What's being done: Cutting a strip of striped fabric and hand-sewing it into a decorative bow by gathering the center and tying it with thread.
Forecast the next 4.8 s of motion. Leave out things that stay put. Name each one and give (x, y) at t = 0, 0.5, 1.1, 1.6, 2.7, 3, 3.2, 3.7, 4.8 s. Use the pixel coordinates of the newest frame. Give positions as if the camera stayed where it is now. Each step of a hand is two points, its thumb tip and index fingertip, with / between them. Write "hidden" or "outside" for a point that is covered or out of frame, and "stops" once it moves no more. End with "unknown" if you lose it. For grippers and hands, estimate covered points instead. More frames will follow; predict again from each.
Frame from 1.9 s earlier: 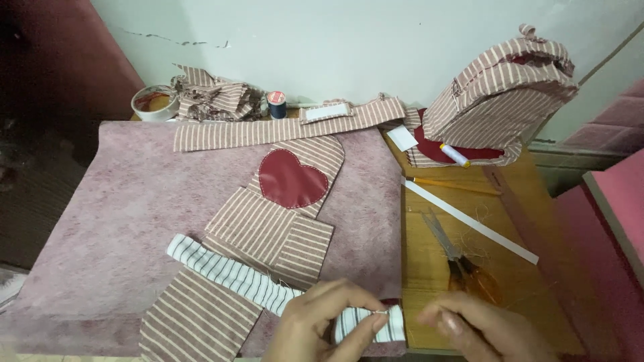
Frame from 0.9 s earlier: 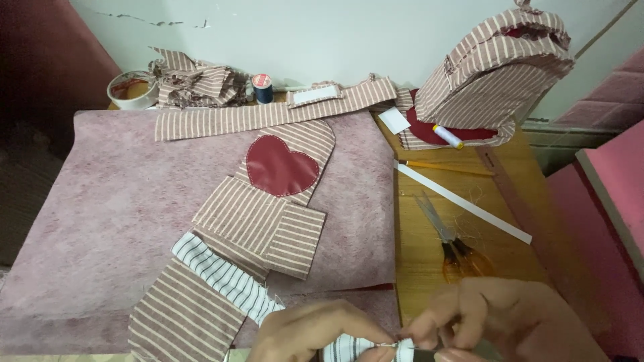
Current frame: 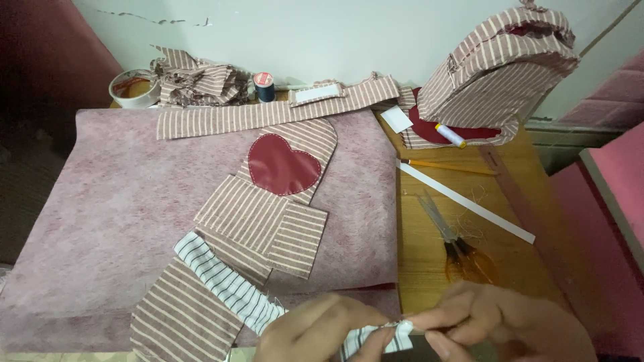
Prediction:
white fabric strip with dark stripes: (264, 314) (266, 311) (266, 303) (259, 310) (257, 301) (261, 300) (262, 297) (270, 296) (271, 278)
left hand: (396, 317)/(385, 325) (401, 318)/(392, 322) (406, 344)/(395, 342) (392, 336)/(385, 329) (389, 342)/(384, 335) (391, 343)/(390, 333) (389, 348)/(388, 341) (390, 357)/(391, 336) (392, 320)/(385, 336)
right hand: (459, 350)/(439, 360) (454, 331)/(442, 338) (427, 347)/(455, 341) (428, 345)/(449, 349) (421, 346)/(448, 349) (424, 350)/(447, 345) (435, 355)/(449, 354) outside (451, 354)/(442, 356)

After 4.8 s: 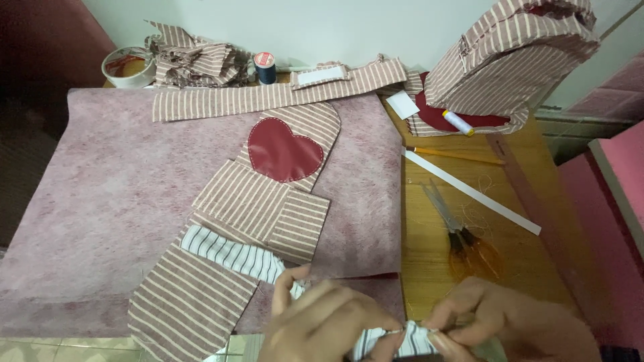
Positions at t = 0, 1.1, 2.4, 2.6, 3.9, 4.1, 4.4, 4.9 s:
white fabric strip with dark stripes: (272, 269) (276, 292) (354, 332) (352, 332) (365, 348) (359, 347) (345, 338) (343, 336)
left hand: (399, 316)/(392, 332) (402, 348)/(389, 339) (397, 325)/(383, 326) (394, 333)/(378, 328) (401, 308)/(396, 331) (399, 329)/(389, 332) (393, 323)/(381, 335) (392, 343)/(381, 331)
right hand: (460, 351)/(450, 353) (444, 356)/(453, 354) (425, 338)/(447, 350) (430, 345)/(461, 346) (461, 351)/(433, 339) (463, 354)/(438, 344) (445, 350)/(444, 349) (436, 354)/outside

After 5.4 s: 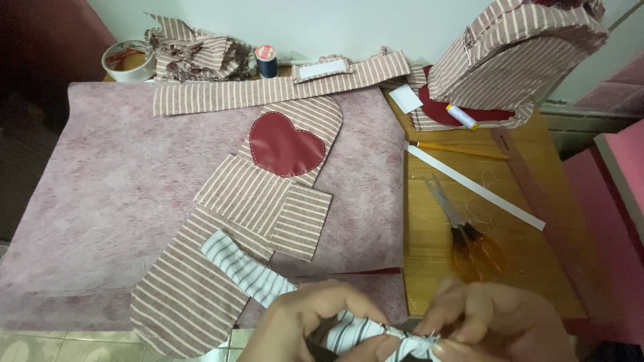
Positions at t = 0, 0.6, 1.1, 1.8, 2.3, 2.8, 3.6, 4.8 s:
white fabric strip with dark stripes: (350, 332) (350, 335) (353, 334) (360, 338) (364, 339) (352, 329) (350, 334) (354, 324)
sewing needle with thread: (415, 336) (417, 336) (419, 334) (422, 330) (425, 320) (423, 321) hidden (423, 313)
left hand: (398, 341)/(382, 332) (402, 344)/(385, 341) (407, 342)/(388, 341) (394, 321)/(387, 331) (406, 319)/(397, 326) (400, 317)/(388, 321) (406, 346)/(393, 340) (396, 324)/(385, 299)
right hand: (480, 359)/(459, 351) (433, 342)/(464, 341) (442, 353)/(462, 345) outside/(451, 348) (432, 336)/(446, 343) (449, 343)/(443, 342) (433, 353)/(454, 345) (445, 329)/(448, 336)

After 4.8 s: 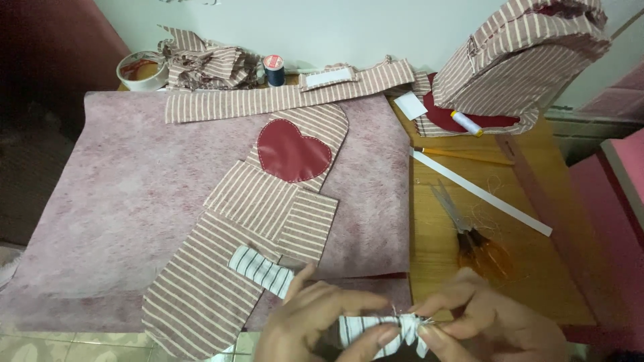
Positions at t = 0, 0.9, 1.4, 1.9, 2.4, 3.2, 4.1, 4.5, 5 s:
white fabric strip with dark stripes: (354, 330) (362, 279) (363, 284) (386, 309) (376, 321) (374, 340) (368, 342) (369, 342) (368, 333)
sewing needle with thread: (423, 320) (434, 296) (441, 282) (448, 299) (447, 323) hidden hidden hidden hidden
left hand: (395, 330)/(384, 306) (310, 304)/(290, 249) (404, 293)/(401, 291) (430, 313)/(420, 305) (425, 323)/(416, 316) (428, 353)/(421, 345) (410, 355)/(408, 341) (412, 356)/(412, 339) (407, 321)/(390, 324)
right hand: (445, 337)/(447, 343) (437, 281)/(449, 301) (452, 298)/(461, 310) (450, 311)/(453, 322) (469, 339)/(475, 352) (458, 360)/(453, 348) (445, 349)/(448, 335) (448, 345)/(449, 336) (439, 326)/(442, 323)

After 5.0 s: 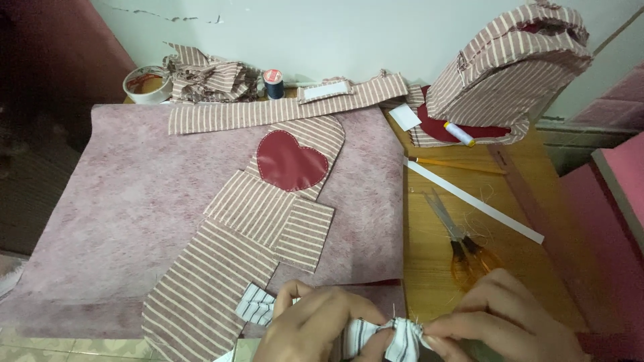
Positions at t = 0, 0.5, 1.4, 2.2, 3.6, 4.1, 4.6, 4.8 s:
white fabric strip with dark stripes: (358, 337) (415, 343) (353, 336) (350, 340) (374, 345) (357, 340) (355, 330) (354, 320)
left hand: (394, 324)/(378, 327) (339, 318)/(349, 342) (391, 330)/(379, 328) (389, 330)/(380, 337) (396, 323)/(385, 337) (392, 326)/(374, 330) (390, 328)/(378, 325) (391, 316)/(378, 312)
right hand: (427, 331)/(430, 328) (429, 347)/(411, 330) (431, 336)/(417, 323) (432, 349)/(414, 329) (428, 330)/(410, 315) (433, 341)/(407, 319) (425, 337)/(403, 333) (419, 328)/(396, 325)

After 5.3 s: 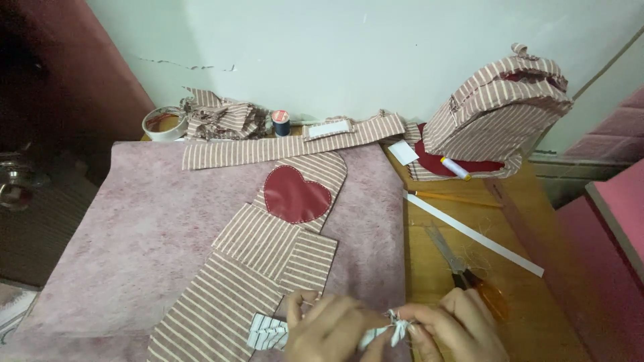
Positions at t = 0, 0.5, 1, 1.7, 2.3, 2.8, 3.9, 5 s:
white fabric strip with dark stripes: (372, 335) (354, 337) (355, 343) (353, 347) (358, 352) (389, 331) (343, 343) (353, 352)
left hand: (393, 318)/(381, 325) (386, 332)/(377, 329) (386, 331)/(377, 332) (389, 350)/(378, 344) (386, 346)/(371, 341) (392, 351)/(390, 344) (384, 337)/(372, 332) (391, 350)/(376, 345)
right hand: (414, 326)/(399, 311) (417, 336)/(400, 319) (416, 343)/(397, 325) (411, 358)/(397, 351) (415, 346)/(397, 332) (409, 336)/(390, 316) (421, 333)/(406, 319) (417, 359)/(402, 350)

